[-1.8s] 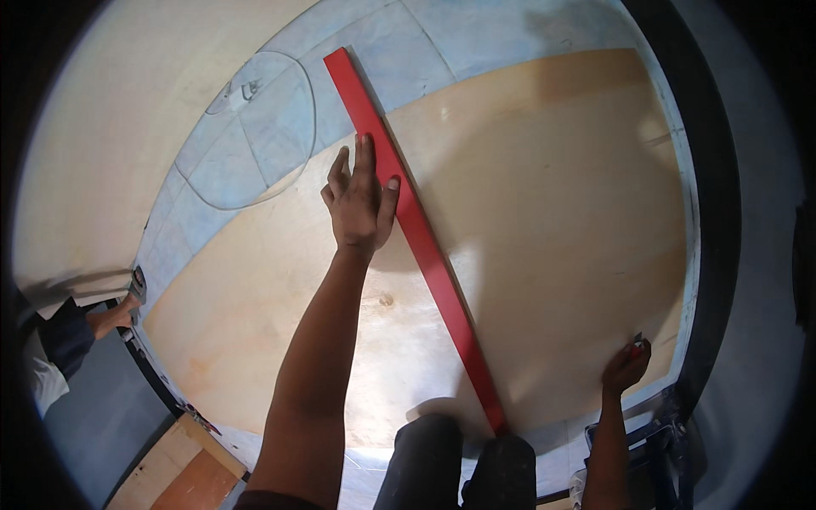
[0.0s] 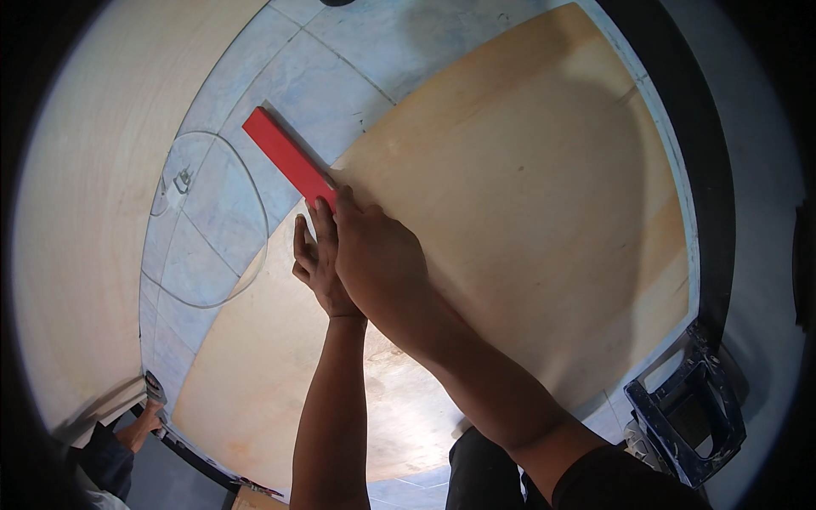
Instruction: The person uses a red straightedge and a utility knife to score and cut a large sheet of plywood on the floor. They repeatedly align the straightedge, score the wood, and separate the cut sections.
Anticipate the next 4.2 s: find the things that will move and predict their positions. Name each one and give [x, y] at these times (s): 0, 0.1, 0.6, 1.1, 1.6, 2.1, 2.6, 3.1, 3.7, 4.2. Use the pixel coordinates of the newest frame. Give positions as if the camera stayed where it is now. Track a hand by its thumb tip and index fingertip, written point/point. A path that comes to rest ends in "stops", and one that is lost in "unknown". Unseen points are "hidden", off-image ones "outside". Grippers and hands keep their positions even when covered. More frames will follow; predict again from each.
red utility knife: [339, 191] [344, 201] [364, 221] [383, 240] [411, 266] [440, 298] [460, 321] [464, 324] [498, 359] [523, 387]
long red straightedge: [319, 191] [323, 196] [348, 228] [375, 260] [401, 283] [425, 308] [433, 317] [430, 315] [448, 330] [455, 340]
left hand: [359, 233]/[328, 199] [355, 233]/[321, 202] [361, 235]/[313, 199] [369, 231]/[313, 199] [367, 230]/[312, 197] [363, 229]/[310, 196] [361, 224]/[305, 191] [382, 191]/[290, 188] [390, 186]/[290, 183] [391, 185]/[286, 180]
right hand: [335, 230]/[349, 194] [350, 239]/[360, 199] [366, 247]/[380, 228] [390, 272]/[395, 245] [418, 298]/[422, 269] [447, 330]/[451, 298] [466, 347]/[469, 321] [470, 348]/[469, 328] [505, 382]/[505, 359] [528, 405]/[530, 383]

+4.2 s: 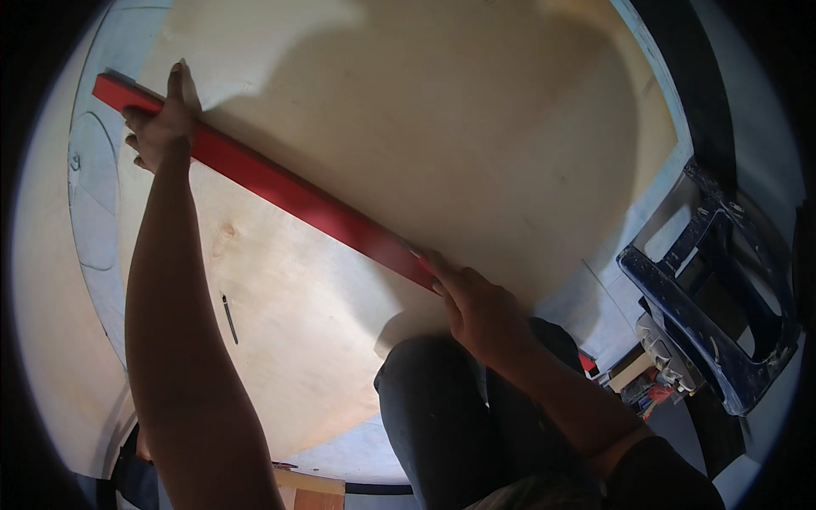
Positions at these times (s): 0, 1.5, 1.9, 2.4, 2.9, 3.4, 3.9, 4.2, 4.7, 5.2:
red utility knife: [421, 256] [431, 262] [420, 258] [433, 268] [478, 296] [402, 196] [131, 75] [140, 90] [147, 87] [143, 96]
long red straightedge: [342, 223] [338, 226] [339, 228] [336, 234] [337, 228] [315, 212] [237, 159] [160, 104] [156, 101] [163, 109]
left hand: [184, 67]/[121, 113] [166, 70]/[124, 112] [165, 70]/[125, 110] [164, 71]/[128, 113] [160, 70]/[125, 112] [146, 106]/[128, 121] [181, 101]/[150, 109] [183, 103]/[158, 109] [181, 106]/[154, 110] [181, 111]/[148, 116]
right hand: [440, 287]/[429, 247] [452, 295]/[442, 252] [439, 290]/[431, 248] [451, 301]/[442, 261] [492, 322]/[483, 283] [407, 217]/[404, 162] [130, 104]/[143, 63] [136, 128]/[149, 87] stops

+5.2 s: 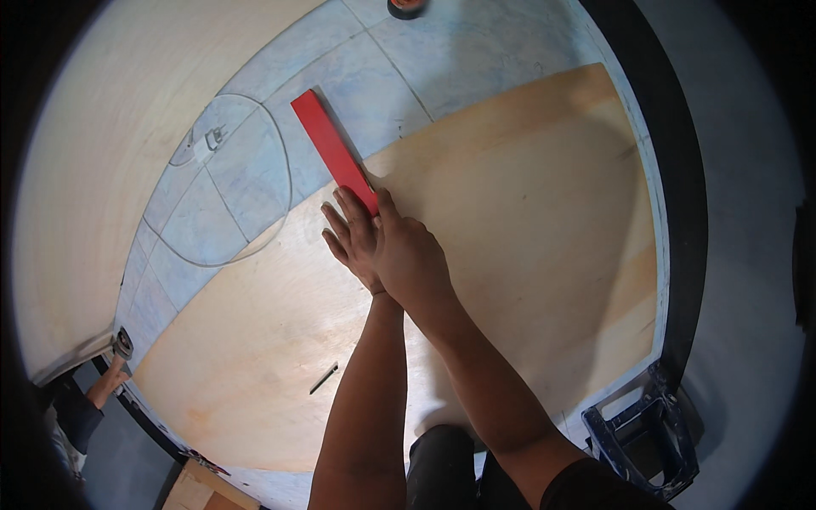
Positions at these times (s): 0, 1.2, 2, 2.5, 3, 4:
red utility knife: [375, 191] [398, 237] [435, 295] [459, 341] [478, 372] [489, 393]
long red straightedge: [362, 194] [373, 229] [415, 297] [427, 320] [432, 331] [419, 334]
left hand: [378, 211]/[343, 186] [362, 212]/[330, 184] [390, 196]/[330, 177] [404, 191]/[323, 171] [403, 190]/[333, 169] [382, 173]/[329, 160]
right hand: [366, 228]/[381, 186] [401, 262]/[408, 235] [440, 323]/[443, 294] [463, 365]/[467, 338] [481, 393]/[487, 368] [493, 415]/[498, 393]

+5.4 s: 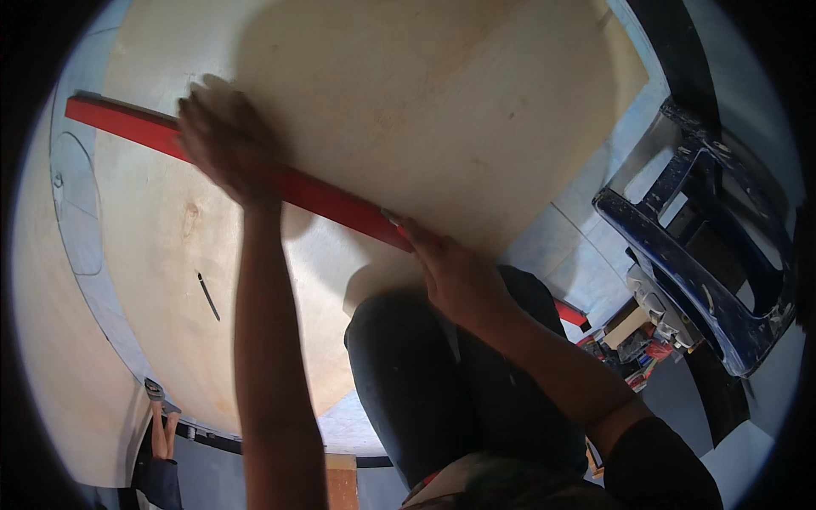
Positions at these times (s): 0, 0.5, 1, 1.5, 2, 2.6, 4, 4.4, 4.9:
red utility knife: [402, 228] [400, 223] [423, 234] [441, 242] [442, 245] [444, 246] [508, 276] stops
long red straightedge: [303, 191] [263, 171] [314, 188] [327, 195] [331, 199] [336, 205] [353, 214] stops
left hand: [249, 91]/[199, 90] [365, 122]/[290, 98] [378, 121]/[287, 97] [390, 123]/[285, 96] [386, 127]/[285, 98] [381, 122]/[280, 96] [372, 120]/[275, 92] [372, 120]/[278, 92] [373, 118]/[289, 101]
right hand: [426, 257]/[412, 217] [424, 249]/[405, 209] [442, 261]/[428, 219] [461, 270]/[449, 231] [467, 273]/[446, 235] [467, 275]/[455, 235] [522, 292]/[509, 266] stops

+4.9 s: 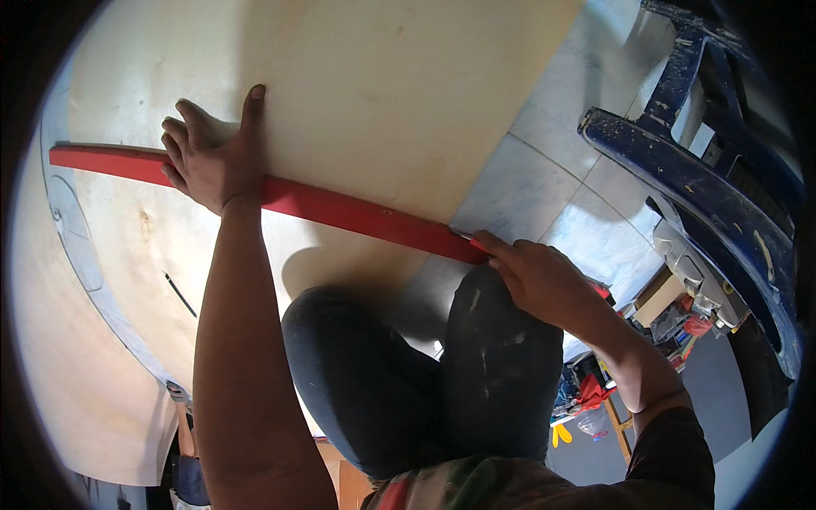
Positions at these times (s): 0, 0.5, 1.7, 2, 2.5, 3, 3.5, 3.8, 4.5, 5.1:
red utility knife: [476, 242] [470, 187] [388, 149] [204, 95] [119, 52] [80, 136] [70, 152] [71, 150] [81, 151] [90, 152]
long red straightedge: [273, 195] [216, 175] [146, 157] [130, 162] [128, 161] [130, 169] [77, 158] [75, 158] [88, 154] [104, 155]
left hand: [264, 93]/[188, 105] [265, 95]/[177, 105] [80, 157]/[77, 160] [89, 156]/[80, 159] [89, 157]/[79, 158] [92, 152]/[82, 158] [86, 157]/[80, 162] [86, 152]/[81, 155] [87, 152]/[78, 158] [85, 164]/[81, 151]
right hand: [497, 262]/[480, 231] [467, 214]/[467, 167] [374, 157]/[399, 132] [186, 114]/[210, 82] [111, 72]/[119, 44] [85, 146]/[84, 127] [73, 162]/[75, 146] [74, 167]/[81, 148] [81, 170]/[88, 141] [96, 164]/[98, 141]

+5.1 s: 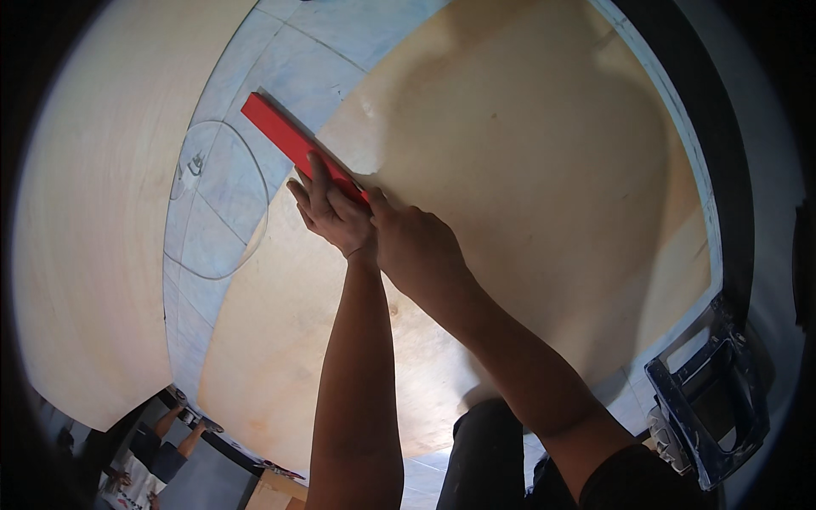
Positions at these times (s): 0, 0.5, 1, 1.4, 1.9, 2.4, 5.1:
red utility knife: [365, 195] [385, 214] [434, 256] [460, 287] [487, 317] [499, 332] [582, 410]
long red straightedge: [357, 199] [386, 236] [423, 271] [438, 288] [449, 303] [447, 306] [434, 329]
left hand: [325, 182]/[313, 152] [324, 186]/[311, 153] [376, 156]/[304, 154] [367, 151]/[295, 152] [362, 148]/[293, 151] [337, 136]/[279, 124] [336, 124]/[285, 107]
right hand: [376, 224]/[381, 193] [407, 251]/[399, 210] [446, 288]/[442, 256] [473, 322]/[473, 285] [503, 352]/[501, 314] [510, 359]/[512, 329] [587, 426]/[587, 404]

